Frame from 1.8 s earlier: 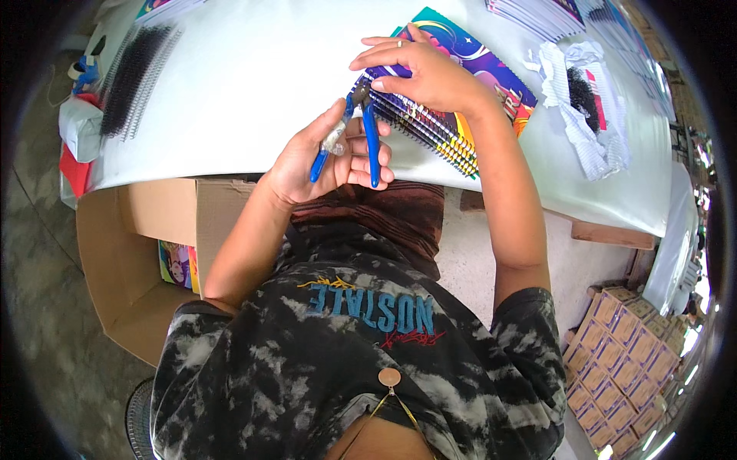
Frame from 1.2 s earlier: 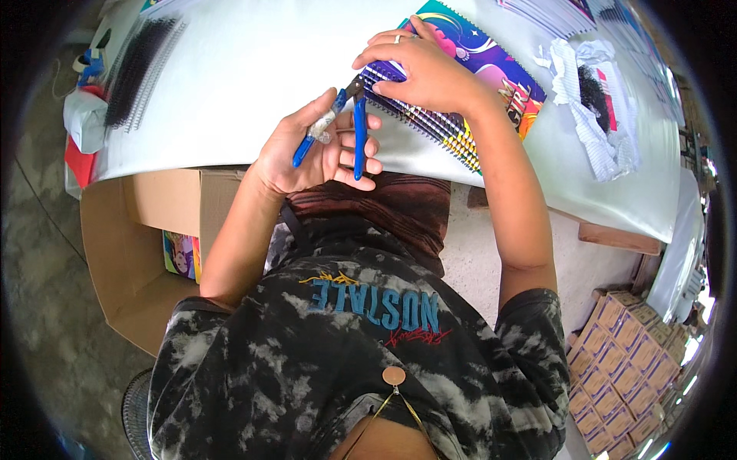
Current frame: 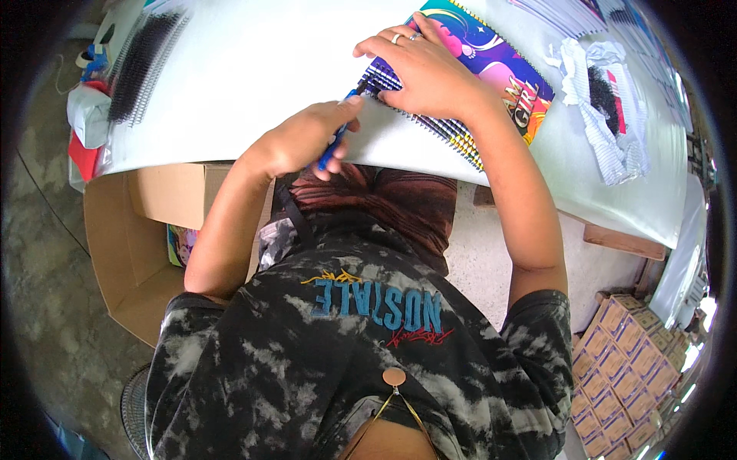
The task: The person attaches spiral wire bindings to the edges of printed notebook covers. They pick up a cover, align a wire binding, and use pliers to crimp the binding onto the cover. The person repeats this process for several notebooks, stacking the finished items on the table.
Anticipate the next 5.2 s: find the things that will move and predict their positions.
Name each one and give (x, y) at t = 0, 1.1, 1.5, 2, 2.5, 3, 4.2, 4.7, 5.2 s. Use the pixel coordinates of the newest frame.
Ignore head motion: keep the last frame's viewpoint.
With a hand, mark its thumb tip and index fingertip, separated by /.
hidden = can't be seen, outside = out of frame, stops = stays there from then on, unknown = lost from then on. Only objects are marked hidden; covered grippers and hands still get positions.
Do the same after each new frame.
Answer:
blue-handled pliers: (341, 129) (336, 130) (345, 105) (238, 72) stops
stack of spiral-bound notebooks: (463, 85) (466, 84) (463, 84) (449, 79) (431, 74) (430, 44) outside outside outside
left hand: (361, 105)/(354, 134) (330, 94)/(370, 135) (349, 129)/(320, 119) (346, 100)/(312, 72) (416, 61)/outside (384, 108)/(366, 51) outside outside outside/(156, 13)
right hand: (385, 82)/(362, 52) (386, 86)/(356, 50) (384, 92)/(356, 50) (452, 37)/(482, 36) (498, 68)/(526, 15) (437, 98)/(470, 76) (332, 64)/(344, 32) stops

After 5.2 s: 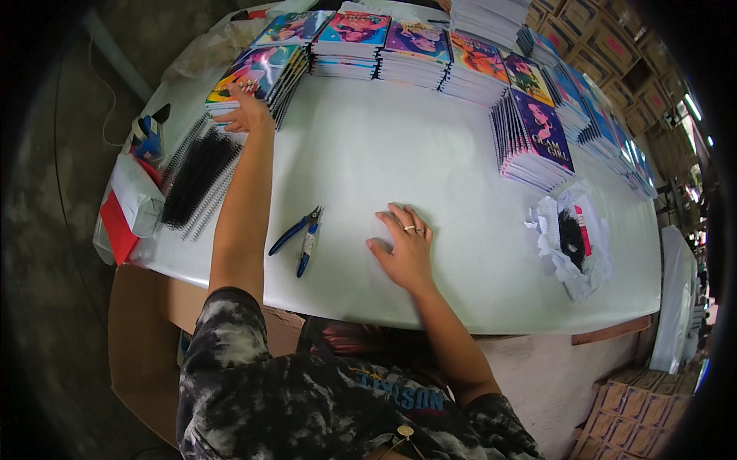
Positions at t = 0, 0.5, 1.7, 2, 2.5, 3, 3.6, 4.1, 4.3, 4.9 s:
stack of unbound Glam Girl notebooks: hidden hidden hidden hidden (215, 324) (233, 314) (222, 317) (190, 326) (155, 344) (256, 352)
open cardboard box: (164, 345) (164, 345) (164, 345) (195, 357) (176, 355) (179, 334) (185, 338) (193, 341) (204, 354) (204, 354)
left hand: (230, 85)/(217, 125) (250, 77)/(220, 111) (213, 351)/(216, 350) (182, 321)/(196, 302) (229, 299)/(221, 294) (247, 313)/(246, 317) (240, 309)/(245, 309) (180, 328)/(186, 318) (160, 376)/(166, 361) (279, 337)/(286, 323)
right hand: (373, 242)/(383, 215) (375, 240)/(383, 215) (401, 265)/(402, 238) (381, 296)/(382, 267) (226, 290)/(210, 290) (222, 294)/(207, 291) (226, 295)/(210, 291) (217, 309)/(205, 291) (206, 317)/(202, 309) (334, 332)/(330, 295)

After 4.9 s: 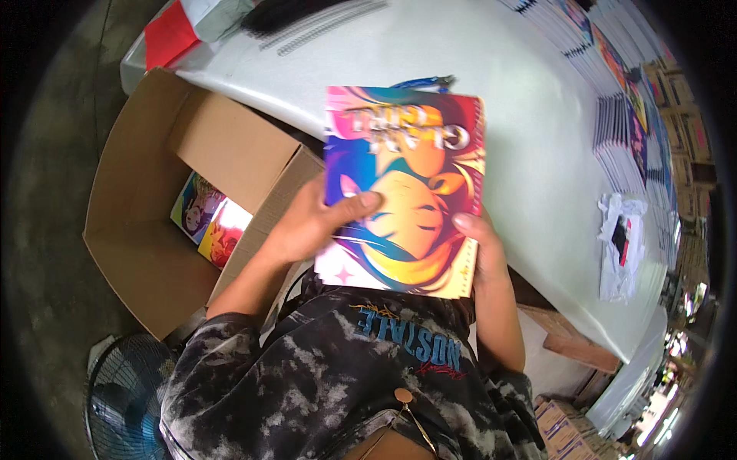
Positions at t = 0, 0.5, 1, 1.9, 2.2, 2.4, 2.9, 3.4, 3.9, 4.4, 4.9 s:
blue-handled pliers: (426, 84) (426, 84) (426, 84) (426, 84) (426, 84) (426, 84) (426, 84) (426, 84) (433, 96) (509, 96) (509, 96)
stack of unbound Glam Girl notebooks: (401, 192) (561, 201) (557, 199) (568, 184) (567, 190) (561, 177) (564, 121) (556, 151) stops
stack of unbound Glam Girl notebooks: (271, 168) (271, 168) (274, 182) hidden hidden hidden outside (607, 134) (645, 186) stops
Glam Girl notebook with blue back: hidden hidden hidden hidden hidden hidden hidden (594, 119) (627, 145) (617, 139) (630, 169)
open cardboard box: (196, 201) (204, 192) (221, 188) stops
left hand: (372, 198)/(366, 187) (183, 161)/(212, 143) (230, 160)/(240, 159) (219, 186)/(229, 190) (218, 174)/(226, 179) (202, 165)/(210, 169) unknown
right hand: (463, 214)/(440, 174) (587, 238)/(579, 219) (585, 237)/(577, 214) (574, 226)/(561, 201) (573, 226)/(560, 201) (574, 204)/(560, 180) (588, 140)/(576, 129) (573, 238)/(579, 223) (591, 194)/(607, 176) (587, 165)/(594, 153) (644, 208)/(642, 193)

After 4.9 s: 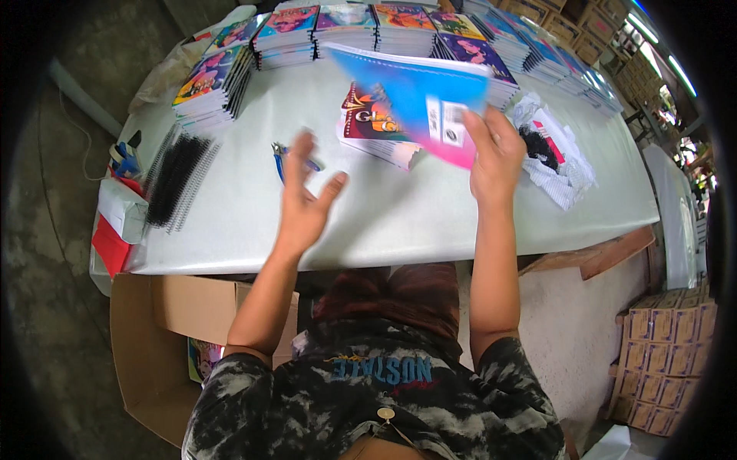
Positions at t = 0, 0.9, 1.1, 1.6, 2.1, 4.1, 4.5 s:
Glam Girl notebook with blue back: (420, 101) (395, 203) (393, 204) (389, 206) (398, 203) (372, 257) (372, 243)
black spiral wire coil: hidden hidden hidden (199, 182) (289, 190) (282, 207) (276, 188)
left hand: (342, 176)/(311, 137) (352, 217)/(352, 193) (352, 216)/(350, 194) (192, 205)/(181, 203) (284, 169)/(282, 165) (340, 283)/(299, 211) (347, 289)/(331, 225)
right hand: (467, 111)/(461, 101) (434, 206)/(434, 194) (433, 207)/(433, 194) (434, 215)/(433, 196) (438, 213)/(438, 194) (390, 263)/(389, 242) (386, 255)/(386, 234)

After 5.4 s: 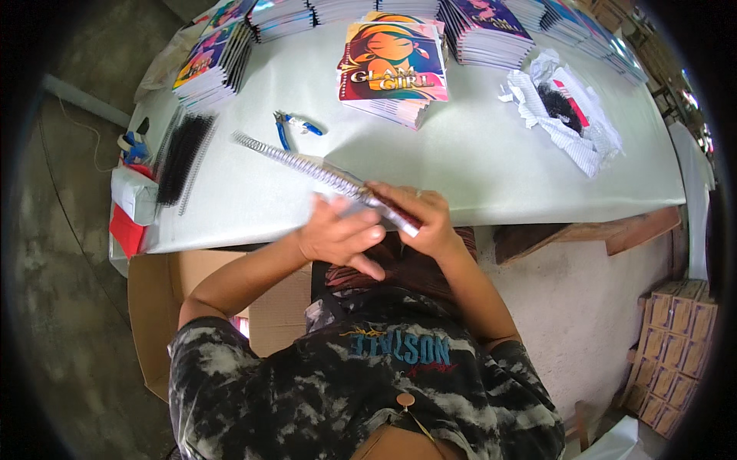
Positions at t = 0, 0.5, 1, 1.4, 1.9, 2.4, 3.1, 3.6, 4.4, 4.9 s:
Glam Girl notebook with blue back: (363, 195) (327, 174) (427, 160) (465, 196) (487, 171) (480, 173) stops
Glam Girl notebook with blue back: (393, 60) (393, 60) (393, 60) (393, 60) (402, 57) (382, 94) (353, 182) (362, 167) (362, 162) (366, 157)
black spiral wire coil: (305, 166) (310, 158) (455, 166) (500, 179) (507, 141) (496, 137) stops
black spiral wire coil: hidden hidden hidden hidden hidden hidden hidden hidden (206, 177) (262, 154)
left hand: (372, 249)/(368, 205) (394, 279)/(396, 199) (410, 258)/(403, 190) (449, 159)/(457, 150) (392, 97)/(399, 67) (348, 127)/(371, 98) (304, 186)/(296, 164) (318, 184)/(308, 157) (194, 178)/(206, 164) (267, 147)/(272, 157)
right hand: (385, 205)/(372, 183) (379, 215)/(366, 182) (395, 251)/(414, 188) (472, 178)/(476, 168) (484, 146)/(494, 117) (442, 142)/(460, 85) (395, 177)/(398, 168) (400, 170)/(416, 149) (401, 171)/(396, 147) (402, 170)/(398, 145)

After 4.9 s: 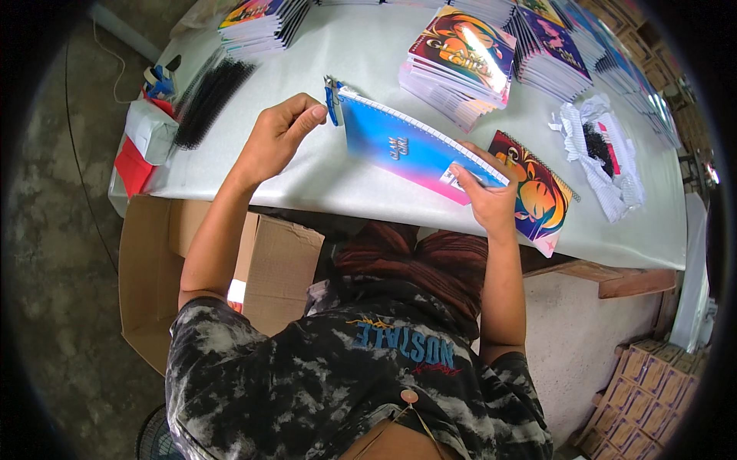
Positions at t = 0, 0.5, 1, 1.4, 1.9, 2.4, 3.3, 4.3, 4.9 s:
Glam Girl notebook with blue back: (417, 146) (413, 155) (406, 162) (403, 171) (397, 191) (416, 198) (418, 193) (417, 192) (387, 156)
black spiral wire coil: (313, 115) (304, 105) (320, 109) (325, 116) (306, 126) (299, 116) (330, 125) (340, 117) (337, 118)
left hand: (322, 108)/(321, 121) (321, 114)/(326, 99) (325, 110)/(327, 94) (318, 130)/(338, 91) (349, 209)/(320, 134) (369, 237)/(360, 166) (374, 237)/(354, 167) (416, 210)/(401, 113) (401, 241)/(409, 151)
right hand: (454, 169)/(457, 144) (454, 173)/(452, 153) (446, 183)/(444, 160) (436, 193)/(433, 167) (419, 214)/(423, 185) (423, 217)/(428, 191) (419, 213)/(422, 185) (423, 199)/(420, 165) (409, 202)/(402, 163)

